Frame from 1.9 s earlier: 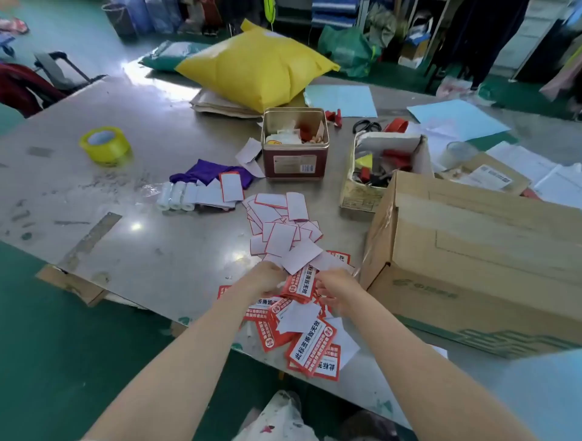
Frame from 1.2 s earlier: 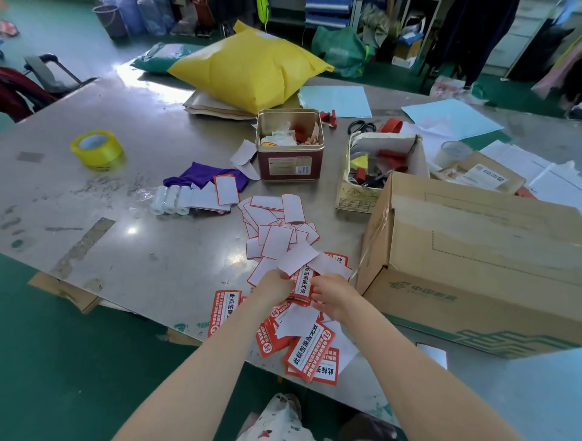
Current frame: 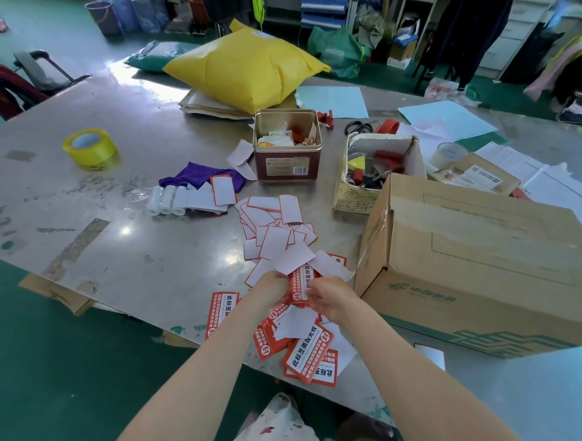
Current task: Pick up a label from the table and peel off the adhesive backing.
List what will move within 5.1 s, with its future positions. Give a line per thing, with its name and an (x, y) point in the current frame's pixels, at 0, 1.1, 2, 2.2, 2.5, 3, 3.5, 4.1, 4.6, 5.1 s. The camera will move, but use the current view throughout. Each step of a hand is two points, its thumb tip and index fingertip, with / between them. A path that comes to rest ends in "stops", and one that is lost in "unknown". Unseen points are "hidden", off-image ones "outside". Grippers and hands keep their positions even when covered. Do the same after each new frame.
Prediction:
red and white seal label: (301, 284) (310, 280) (313, 273) (309, 271) (308, 270) (306, 271) (306, 271) (305, 275) (283, 252) (299, 263)
left hand: (288, 284)/(294, 282) (301, 281)/(304, 283) (310, 271)/(315, 279) (311, 274)/(314, 280) (308, 276)/(313, 280) (306, 277)/(311, 280) (306, 278)/(312, 282) (305, 278)/(311, 282) (277, 267)/(273, 260) (295, 255)/(298, 262)
right hand: (309, 285)/(304, 286) (321, 287)/(314, 289) (304, 279)/(309, 281) (303, 281)/(308, 281) (305, 281)/(307, 281) (305, 282)/(305, 284) (305, 282)/(305, 284) (314, 284)/(307, 288) (328, 276)/(323, 273) (319, 258)/(308, 260)

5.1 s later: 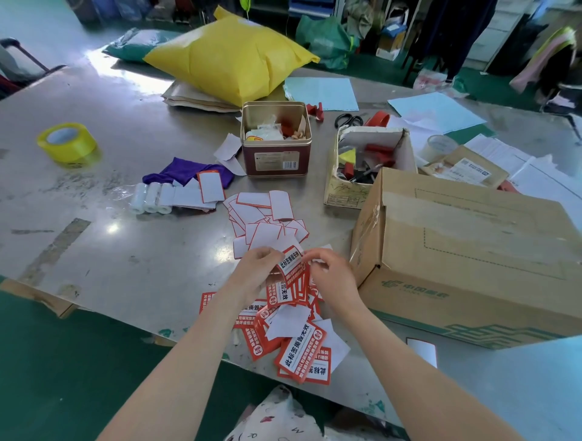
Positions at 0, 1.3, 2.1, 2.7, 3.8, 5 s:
red and white seal label: (290, 261) (273, 264) (271, 240) (325, 198) (372, 192) (373, 161)
left hand: (286, 254)/(289, 260) (265, 252)/(269, 256) (261, 247)/(264, 252) (297, 214)/(307, 216) (374, 181)/(394, 185) (358, 158)/(379, 161)
right hand: (310, 256)/(300, 258) (314, 259)/(309, 278) (299, 286)/(297, 287) (334, 194)/(333, 189) (379, 183)/(366, 177) (372, 157)/(366, 164)

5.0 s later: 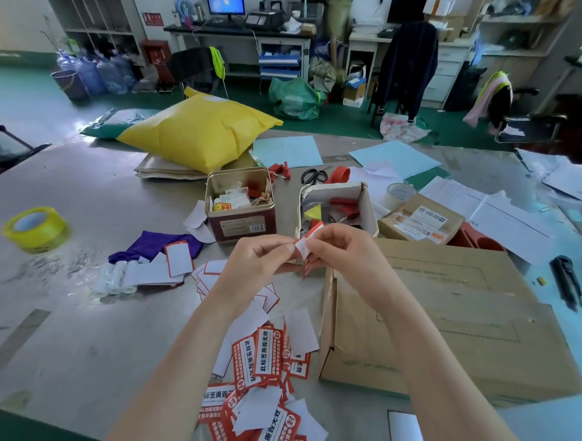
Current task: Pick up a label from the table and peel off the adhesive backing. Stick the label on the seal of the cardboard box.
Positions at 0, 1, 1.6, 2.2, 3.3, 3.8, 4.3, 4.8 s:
red and white seal label: (309, 246) (313, 260) (300, 237) (279, 255) (352, 250) (346, 268) (345, 278) (346, 281)
white label backing paper: (299, 249) (285, 269) (267, 262) (248, 293) (253, 299) stops
left hand: (294, 244)/(313, 247) (278, 265)/(292, 262) (248, 272)/(254, 258) (238, 306)/(237, 294) (328, 247)/(332, 250) (322, 263)/(324, 271) (319, 268)/(321, 273) (322, 270)/(325, 277)
right hand: (308, 241)/(304, 247) (332, 223)/(313, 246) (318, 221)/(302, 222) (283, 234)/(276, 235) (383, 245)/(379, 265) (374, 261)/(375, 280) (371, 272)/(375, 289) (371, 277)/(373, 290)

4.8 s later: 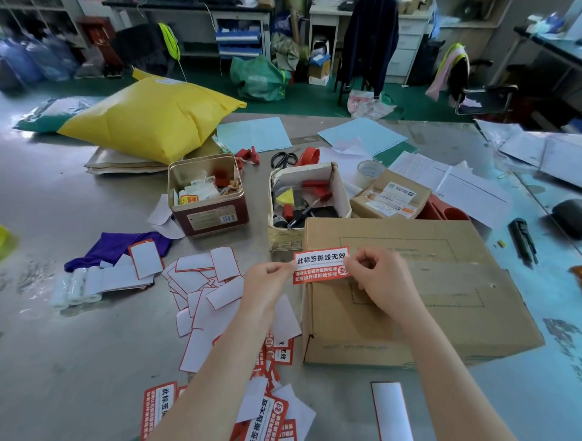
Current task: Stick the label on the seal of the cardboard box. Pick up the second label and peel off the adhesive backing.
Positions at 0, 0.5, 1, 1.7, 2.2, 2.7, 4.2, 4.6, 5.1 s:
red and white seal label: hidden hidden hidden hidden hidden hidden (251, 342) (256, 342) (255, 325)
left hand: (296, 257)/(300, 263) (293, 255)/(297, 260) (301, 260)/(305, 267) (294, 260)/(298, 239) (325, 277)/(327, 250) (357, 299)/(346, 253) (230, 323)/(235, 337) (241, 337)/(242, 346) (244, 325)/(248, 328)
right hand: (345, 259)/(348, 271) (347, 254)/(348, 268) (346, 261)/(349, 272) (347, 264)/(350, 272) (349, 263)/(350, 272) (388, 255)/(382, 266) (257, 328)/(256, 339) (260, 337)/(255, 351) (253, 329)/(249, 326)

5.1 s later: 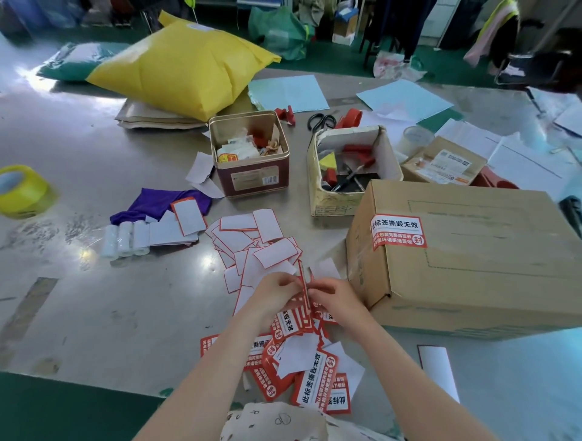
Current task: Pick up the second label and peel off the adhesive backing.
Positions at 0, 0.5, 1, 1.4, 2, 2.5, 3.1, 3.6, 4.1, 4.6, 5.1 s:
red and white seal label: (304, 286) (308, 269) (304, 270) (302, 269) (303, 269) (277, 269) (286, 258) (297, 242) (285, 236) (274, 249) (273, 249)
seal label with white back: hidden hidden hidden hidden hidden (308, 295) (306, 307) stops
left hand: (300, 284)/(306, 287) (305, 265)/(312, 276) (303, 267)/(311, 272) (299, 267)/(309, 272) (297, 269)/(308, 272) (270, 266)/(269, 266) (271, 254)/(273, 252) (276, 259)/(286, 259) (268, 246)/(276, 246) stops
right hand: (309, 288)/(303, 286) (295, 279)/(308, 285) (296, 278)/(302, 285) (295, 276)/(301, 284) (297, 274)/(300, 282) (312, 288)/(322, 298) (290, 259)/(289, 256) (304, 242)/(303, 236) (292, 235)/(298, 229) (278, 244)/(272, 237) (275, 245)/(271, 239)

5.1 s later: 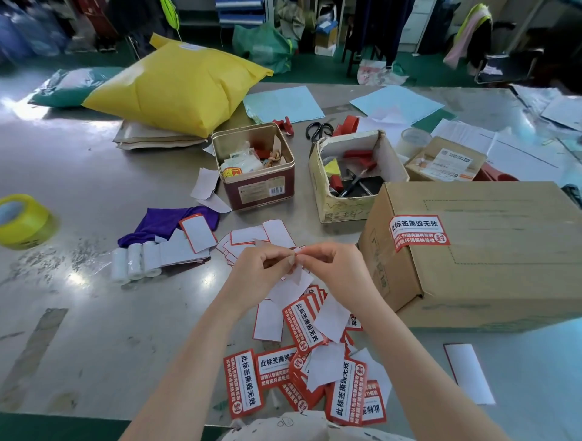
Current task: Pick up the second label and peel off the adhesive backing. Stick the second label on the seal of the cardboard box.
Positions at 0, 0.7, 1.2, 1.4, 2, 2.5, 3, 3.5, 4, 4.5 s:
red and white seal label: (296, 258) (303, 257) (304, 270) (303, 272) (304, 266) (304, 256) (302, 257) (298, 259) (322, 225) (393, 195)
white label backing paper: hidden (284, 260) (287, 273) (287, 274) (280, 274) (275, 271) (269, 278) (277, 277) (277, 277) hidden
left hand: (294, 256)/(303, 256) (269, 256)/(275, 260) (275, 266)/(274, 264) (275, 273)/(285, 273) (269, 266)/(284, 266) (256, 280)/(263, 262) (262, 291)/(254, 276) (278, 243)/(277, 229) (295, 213)/(289, 210) (359, 201)/(362, 202)
right hand: (299, 254)/(294, 249) (316, 249)/(306, 254) (313, 251)/(308, 263) (314, 248)/(305, 258) (316, 247)/(302, 247) (321, 244)/(308, 248) (318, 246)/(305, 254) (312, 248)/(297, 245) (346, 219)/(333, 206) (481, 189)/(457, 194)

